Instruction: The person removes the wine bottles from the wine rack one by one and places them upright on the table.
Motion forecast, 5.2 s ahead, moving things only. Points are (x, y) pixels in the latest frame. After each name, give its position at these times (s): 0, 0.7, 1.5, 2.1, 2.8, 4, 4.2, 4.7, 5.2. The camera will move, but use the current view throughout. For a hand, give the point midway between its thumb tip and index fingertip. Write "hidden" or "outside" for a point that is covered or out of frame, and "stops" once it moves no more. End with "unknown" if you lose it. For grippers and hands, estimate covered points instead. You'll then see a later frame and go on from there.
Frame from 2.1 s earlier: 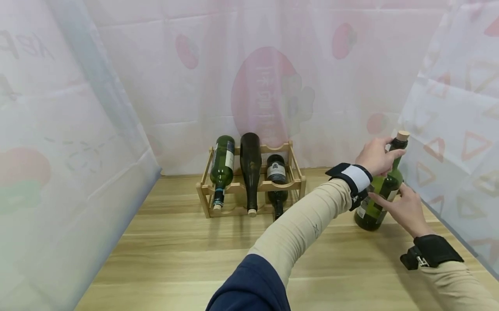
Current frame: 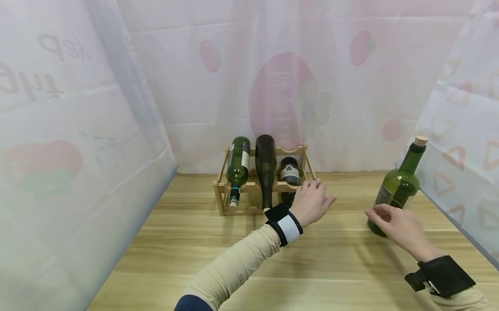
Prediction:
left hand: (323, 193) (312, 197) (305, 197) (302, 198) (297, 193) (264, 189) stops
right hand: (362, 210) (340, 201) (327, 197) (320, 193) (311, 187) (305, 184) stops

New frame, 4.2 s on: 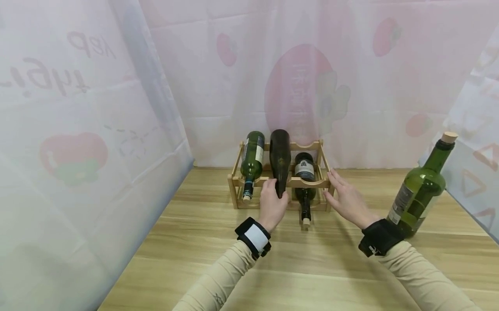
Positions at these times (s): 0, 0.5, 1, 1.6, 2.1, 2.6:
right hand: (320, 181) (320, 181) (320, 182) (320, 182) (319, 181) (310, 174)

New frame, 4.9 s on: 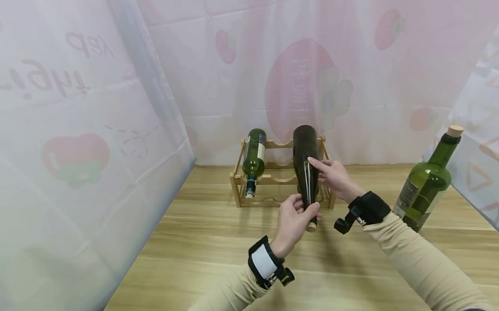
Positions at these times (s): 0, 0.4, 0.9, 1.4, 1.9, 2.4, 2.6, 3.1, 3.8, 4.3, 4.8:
tapered dark brown wine bottle: (306, 165) (315, 166) (321, 167) (327, 167) (333, 169) (339, 170) (340, 171) (345, 172) (353, 173) (357, 176) (355, 180)
left hand: (308, 199) (318, 201) (326, 203) (333, 205) (340, 207) (346, 209) (348, 209) (353, 211) (352, 208) (351, 208) (345, 206)
right hand: (302, 162) (311, 162) (318, 163) (323, 163) (330, 163) (335, 165) (337, 166) (343, 167) (363, 162) (353, 171) (349, 174)

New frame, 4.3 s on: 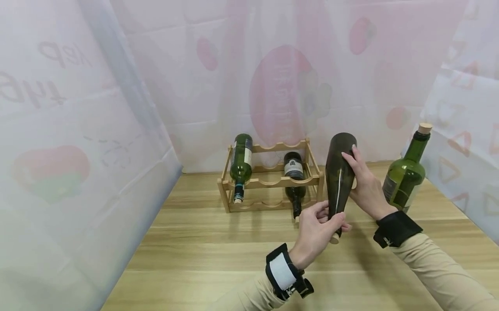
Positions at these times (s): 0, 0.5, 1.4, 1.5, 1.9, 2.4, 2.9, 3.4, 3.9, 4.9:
tapered dark brown wine bottle: (340, 175) (338, 178) (340, 180) (341, 179) (338, 181) (336, 183) (336, 184) (335, 186) (337, 187) (346, 193)
left hand: (336, 206) (330, 205) (321, 189) (319, 186) (318, 192) (320, 184) (316, 174) (314, 170) (313, 169) (322, 172)
right hand: (336, 171) (333, 174) (335, 176) (335, 177) (337, 180) (332, 183) (333, 188) (331, 193) (331, 194) (339, 199)

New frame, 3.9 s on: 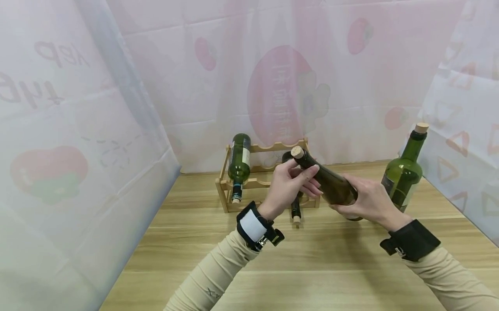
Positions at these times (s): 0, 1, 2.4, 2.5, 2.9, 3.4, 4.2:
tapered dark brown wine bottle: (334, 187) (344, 192) (354, 195) (355, 195) (360, 196) (364, 196) (361, 190)
left hand: (311, 168) (319, 171) (331, 172) (332, 172) (335, 172) (339, 170) (345, 162)
right hand: (329, 194) (337, 199) (348, 205) (349, 206) (353, 206) (357, 205) (355, 201)

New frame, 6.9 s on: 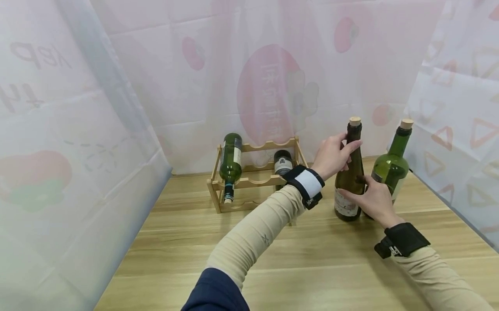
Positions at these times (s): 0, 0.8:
left hand: (350, 143) (358, 136)

